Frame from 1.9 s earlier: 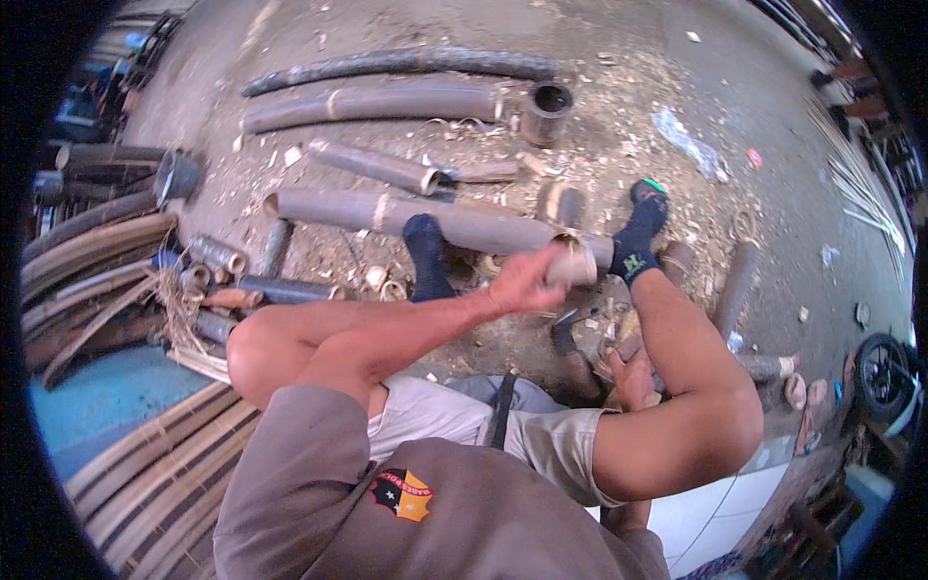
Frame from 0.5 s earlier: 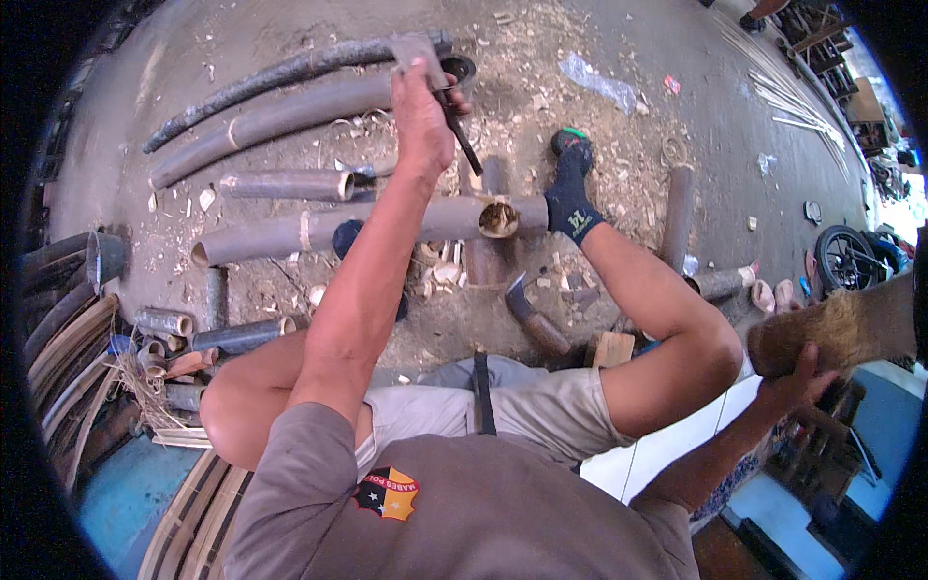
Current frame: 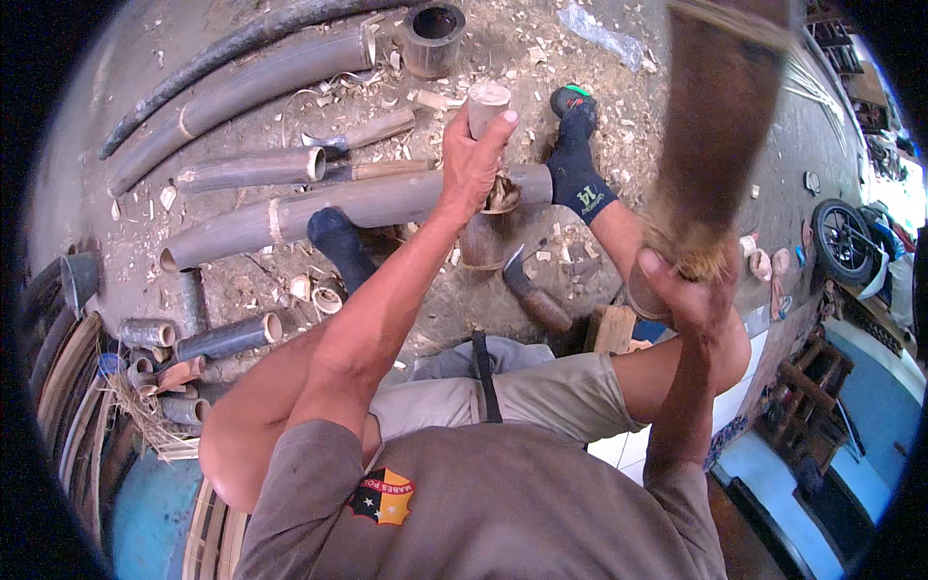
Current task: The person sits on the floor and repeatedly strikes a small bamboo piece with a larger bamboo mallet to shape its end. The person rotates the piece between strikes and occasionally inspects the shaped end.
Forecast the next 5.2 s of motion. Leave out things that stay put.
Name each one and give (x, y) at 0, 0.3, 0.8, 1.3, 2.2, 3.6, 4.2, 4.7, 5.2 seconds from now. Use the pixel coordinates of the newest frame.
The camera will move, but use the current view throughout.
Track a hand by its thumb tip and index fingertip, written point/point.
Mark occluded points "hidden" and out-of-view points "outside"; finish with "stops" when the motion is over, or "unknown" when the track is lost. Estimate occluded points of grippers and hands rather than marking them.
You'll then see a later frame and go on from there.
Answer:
wooden-handled chisel: (486, 128) (477, 129) (470, 134) (459, 157) (473, 154) (466, 146) (468, 154) (472, 141) (485, 145)
frayed bamboo mallet: (710, 145) (635, 112) (575, 73) (468, 109) (520, 153) (573, 97) (488, 133) (537, 147) (587, 134)
left hand: (511, 113)/(503, 110) (505, 120)/(499, 122) (500, 125)/(489, 127) (496, 150)/(487, 149) (511, 158)/(501, 145) (499, 138)/(490, 138) (503, 152)/(496, 152) (516, 157)/(505, 143) (518, 138)/(505, 130)
right hand: (645, 266)/(689, 193) (611, 185)/(647, 110) (568, 138)/(568, 47) (544, 199)/(529, 86) (560, 265)/(593, 162) (575, 170)/(600, 36) (555, 204)/(538, 105) (571, 250)/(588, 141) (606, 220)/(625, 111)

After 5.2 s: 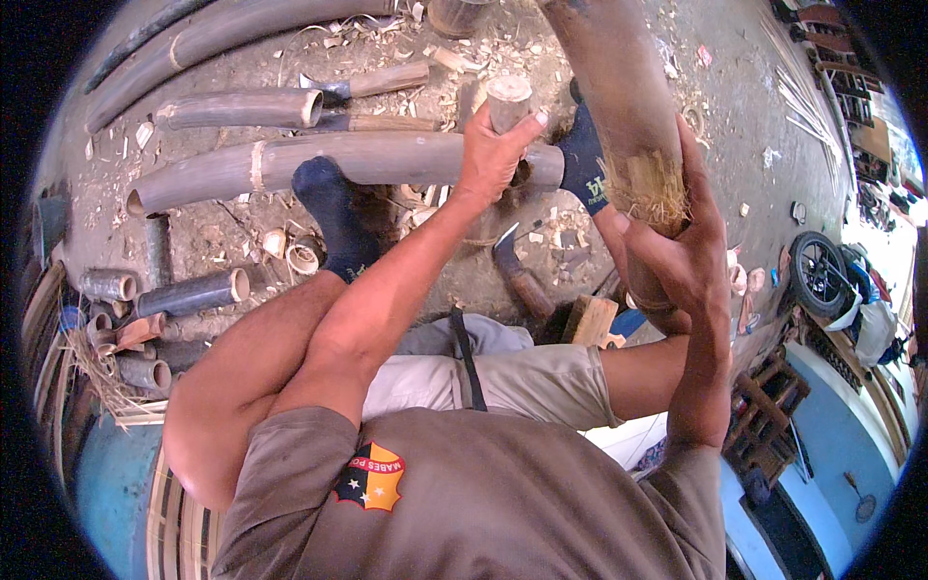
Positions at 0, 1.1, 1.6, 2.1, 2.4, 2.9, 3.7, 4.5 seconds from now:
wooden-handled chisel: (506, 116) (497, 134) (503, 127) (510, 118) (513, 120) (522, 124) hidden (512, 152)
frayed bamboo mallet: (631, 130) (535, 97) (540, 146) (646, 160) (644, 151) (593, 117) (539, 180) (616, 179)
left hand: (544, 116)/(529, 105) (547, 134)/(529, 118) (545, 154)/(534, 132) (547, 123)/(532, 115) (550, 127)/(535, 114) (559, 134)/(545, 116) (545, 163)/(537, 139) (543, 170)/(532, 148)
right hand: (633, 221)/(672, 119) (606, 196)/(606, 85) (593, 247)/(602, 140) (627, 242)/(687, 151) (632, 235)/(684, 135) (630, 201)/(649, 104) (591, 268)/(623, 173) (584, 273)/(652, 193)

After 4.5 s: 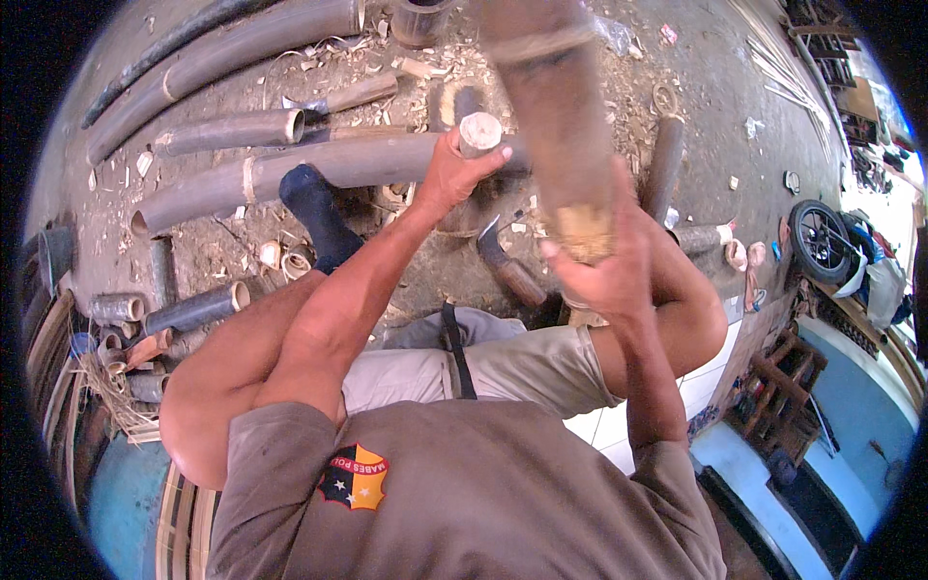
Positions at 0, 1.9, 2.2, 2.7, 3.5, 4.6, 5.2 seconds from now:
wooden-handled chisel: (477, 142) (519, 177) (518, 179) (514, 154) (496, 139) (525, 203) (477, 121)
frayed bamboo mallet: (568, 145) (647, 228) (598, 217) (595, 230) (551, 228) (644, 263) (554, 237)
left hand: (508, 155)/(497, 137) (546, 194)/(533, 168) (542, 194)/(528, 169) (533, 161)/(523, 138) (531, 174)/(526, 147) (539, 221)/(537, 194) (516, 146)/(502, 118)
right hand: (553, 242)/(605, 153) (579, 300)/(614, 253) (534, 284)/(568, 247) (542, 300)/(584, 260) (516, 299)/(553, 258) (547, 333)/(584, 284) (513, 296)/(542, 259)

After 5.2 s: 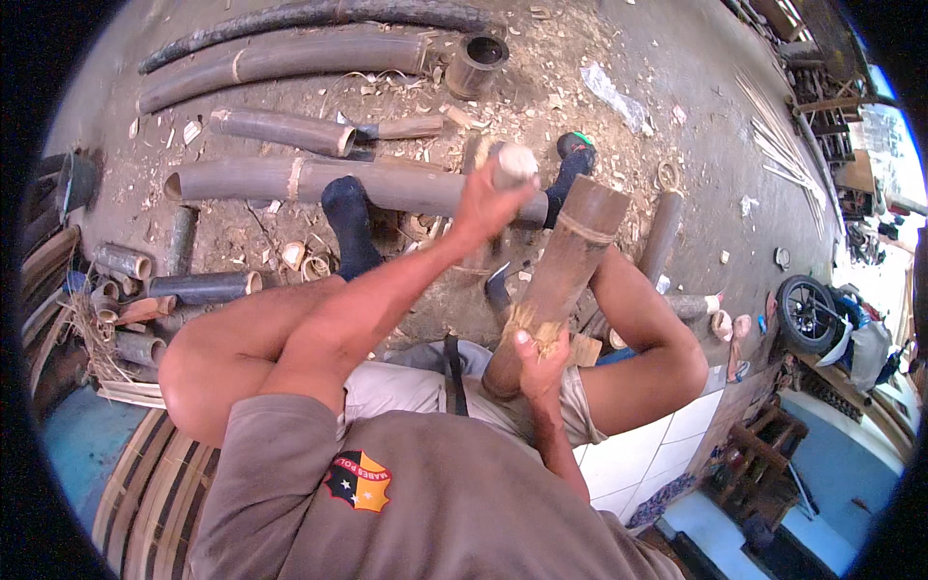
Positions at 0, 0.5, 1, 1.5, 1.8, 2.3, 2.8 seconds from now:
wooden-handled chisel: (506, 173) (408, 189) (409, 167) (409, 168) (436, 137) (533, 202) (447, 31)
frayed bamboo mallet: (558, 283) (535, 197) (548, 182) (549, 177) (567, 186) (654, 285) (614, 256)
left hand: (536, 199)/(527, 173) (397, 197)/(420, 168) (412, 203)/(413, 177) (427, 200)/(419, 173) (466, 163)/(450, 138) (544, 204)/(537, 178) (488, 21)/(466, 23)
right hand: (516, 329)/(544, 302) (514, 221)/(542, 213) (531, 194)/(550, 201) (536, 185)/(553, 193) (550, 205)/(566, 203) (606, 336)/(635, 305) (578, 304)/(604, 281)

